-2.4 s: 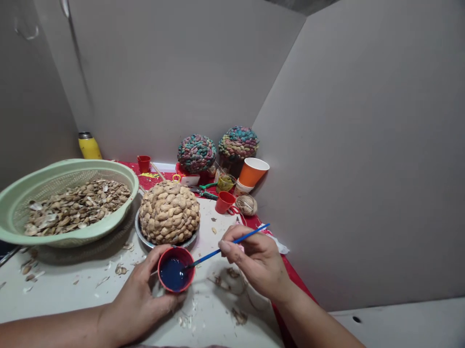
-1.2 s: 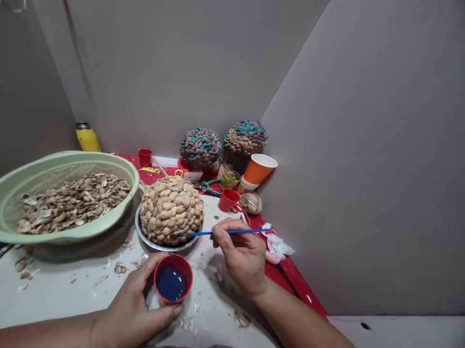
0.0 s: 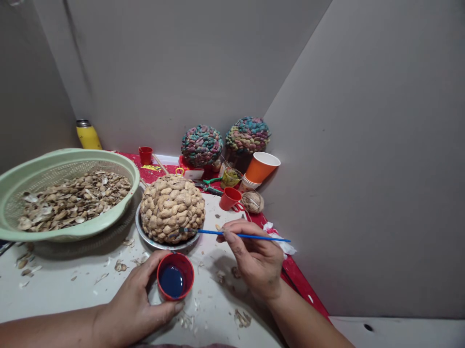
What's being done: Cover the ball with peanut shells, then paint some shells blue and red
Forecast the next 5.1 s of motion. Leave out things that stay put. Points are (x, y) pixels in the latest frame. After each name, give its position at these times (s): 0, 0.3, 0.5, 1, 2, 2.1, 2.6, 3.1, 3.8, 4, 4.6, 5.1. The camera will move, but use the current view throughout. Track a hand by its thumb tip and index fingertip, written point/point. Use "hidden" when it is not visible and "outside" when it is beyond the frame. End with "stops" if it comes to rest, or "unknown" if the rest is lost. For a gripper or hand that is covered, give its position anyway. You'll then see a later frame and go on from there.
blue paintbrush: (235, 235) (230, 243) (231, 236) (238, 222) (234, 222) (238, 223) (212, 275) (210, 272) (223, 240) (225, 238) (227, 227) (233, 226)
left hand: (174, 297)/(177, 260) (175, 297)/(178, 260) (174, 298)/(177, 260) (175, 290)/(177, 258) stops
right hand: (226, 233)/(222, 236) (220, 241)/(215, 242) (221, 235)/(216, 235) (233, 220)/(231, 221) (227, 224)/(227, 222) (231, 227)/(231, 224) (205, 280)/(197, 283) (203, 275)/(195, 278) (221, 237)/(221, 235) (224, 234)/(226, 230) (225, 227)/(225, 225) (230, 225)/(232, 222)

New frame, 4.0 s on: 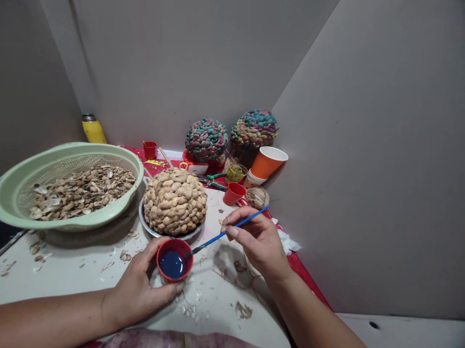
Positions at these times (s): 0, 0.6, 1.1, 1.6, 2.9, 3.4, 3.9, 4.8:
red cup of blue paint: (174, 261) (175, 261) (175, 262) (175, 263) (177, 264) (176, 272) (176, 276) (167, 270)
blue paintbrush: (227, 231) (230, 221) (236, 219) (239, 214) (239, 234) (221, 261) (209, 267) (198, 269)
left hand: (176, 278)/(176, 246) (176, 278)/(175, 246) (176, 278)/(176, 246) (177, 277)/(178, 247) (179, 280)/(179, 248) (178, 287)/(178, 251) (171, 290)/(177, 250) (171, 279)/(169, 248)
right hand: (227, 227)/(228, 223) (227, 220)/(228, 218) (232, 218)/(234, 215) (235, 214)/(236, 210) (233, 232)/(234, 238) (209, 263)/(209, 271) (198, 272)/(192, 275) (183, 277)/(181, 278)

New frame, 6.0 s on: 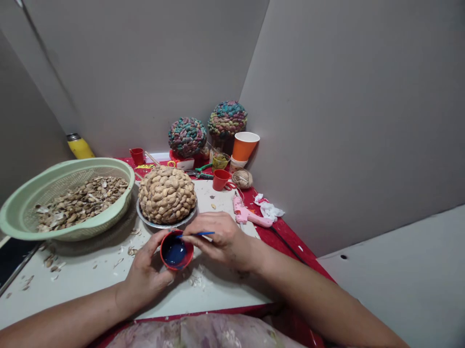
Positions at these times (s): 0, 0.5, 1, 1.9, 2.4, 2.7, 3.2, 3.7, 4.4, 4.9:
red cup of blue paint: (177, 250) (174, 249) (176, 249) (178, 250) (171, 244) (169, 240) (166, 237) (164, 236) (169, 238) (174, 242)
blue paintbrush: (196, 235) (197, 236) (193, 238) (196, 231) (202, 215) (203, 210) (206, 203) (209, 199) (211, 201) (225, 194)
left hand: (179, 259)/(175, 231) (181, 258)/(175, 233) (182, 259)/(177, 233) (185, 262)/(180, 234) (182, 257)/(174, 231) (178, 253)/(171, 228) (175, 251)/(167, 227) (175, 251)/(164, 227) (178, 254)/(171, 229) (180, 258)/(175, 231)
right hand: (186, 245)/(184, 247) (185, 243)/(185, 246) (182, 244)/(183, 247) (188, 238)/(187, 242) (198, 215)/(197, 217) (201, 206)/(203, 208) (209, 194)/(209, 200) (211, 194)/(210, 198) (212, 198)/(210, 200) (226, 191)/(225, 191)

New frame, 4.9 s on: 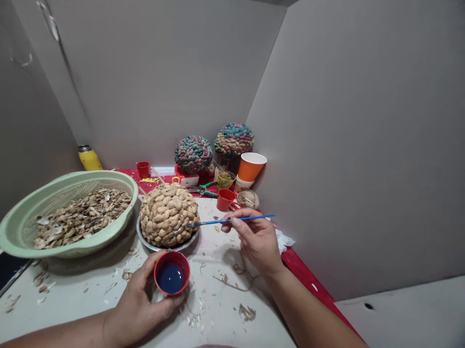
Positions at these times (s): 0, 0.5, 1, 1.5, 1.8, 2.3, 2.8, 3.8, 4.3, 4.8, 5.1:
red cup of blue paint: (172, 274) (221, 263) (233, 233) stops
blue paintbrush: (230, 220) (271, 197) (272, 196) (269, 199) (275, 198) (239, 210) (216, 204) (327, 204) (291, 208) (296, 214) (293, 211)
unpainted peanut shell ball: (169, 216) (169, 216) (169, 216) (169, 216) (169, 216) (169, 217) (169, 216) (169, 194) (152, 180) (160, 195) (163, 199)
left hand: (178, 288)/(174, 256) (231, 285)/(227, 254) (247, 244)/(238, 228) (242, 251)/(231, 219) (222, 284)/(213, 240) (163, 209)/(140, 181) (175, 211)/(151, 183) (132, 183)/(148, 177) (118, 175)/(132, 168) (131, 188)/(144, 181) (132, 192)/(144, 185)
right hand: (231, 217)/(229, 217) (270, 195)/(267, 195) (269, 193)/(265, 194) (266, 195)/(263, 195) (273, 196)/(268, 192) (244, 213)/(231, 199) (220, 203)/(206, 191) (345, 205)/(315, 188) (286, 203)/(276, 196) (287, 207)/(279, 207) (283, 204)/(274, 207)

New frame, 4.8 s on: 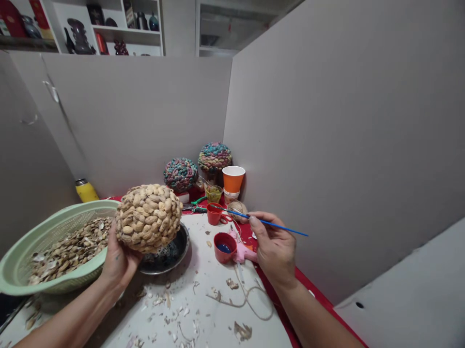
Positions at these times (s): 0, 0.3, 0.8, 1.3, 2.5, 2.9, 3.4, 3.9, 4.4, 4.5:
blue paintbrush: (261, 221) (261, 219) (263, 219) (234, 230) stops
unpainted peanut shell ball: (149, 218) (153, 221) (157, 224) (158, 226) (157, 229) stops
left hand: (120, 215)/(134, 207) (122, 219)/(134, 210) (130, 220)/(137, 213) (133, 221)/(137, 212) (136, 226)/(138, 215) stops
right hand: (252, 216)/(249, 217) (250, 214)/(248, 217) (255, 213)/(252, 220) (225, 230)/(228, 238) stops

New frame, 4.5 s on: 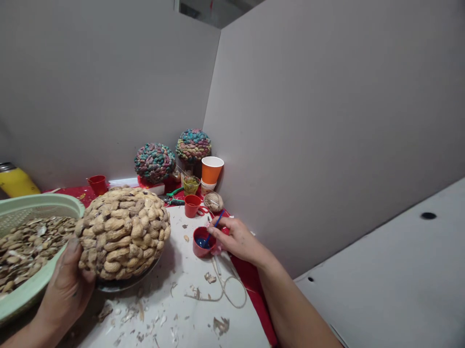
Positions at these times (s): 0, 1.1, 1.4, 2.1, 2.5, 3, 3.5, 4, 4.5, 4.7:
left hand: (39, 283)/(72, 251) (81, 237)/(91, 216) (81, 237)/(93, 216) (89, 233)/(97, 217) (93, 234)/(98, 216) (91, 235)/(94, 216) (87, 237)/(93, 217) (88, 233)/(94, 215) (89, 234)/(96, 217) (89, 234)/(97, 218)

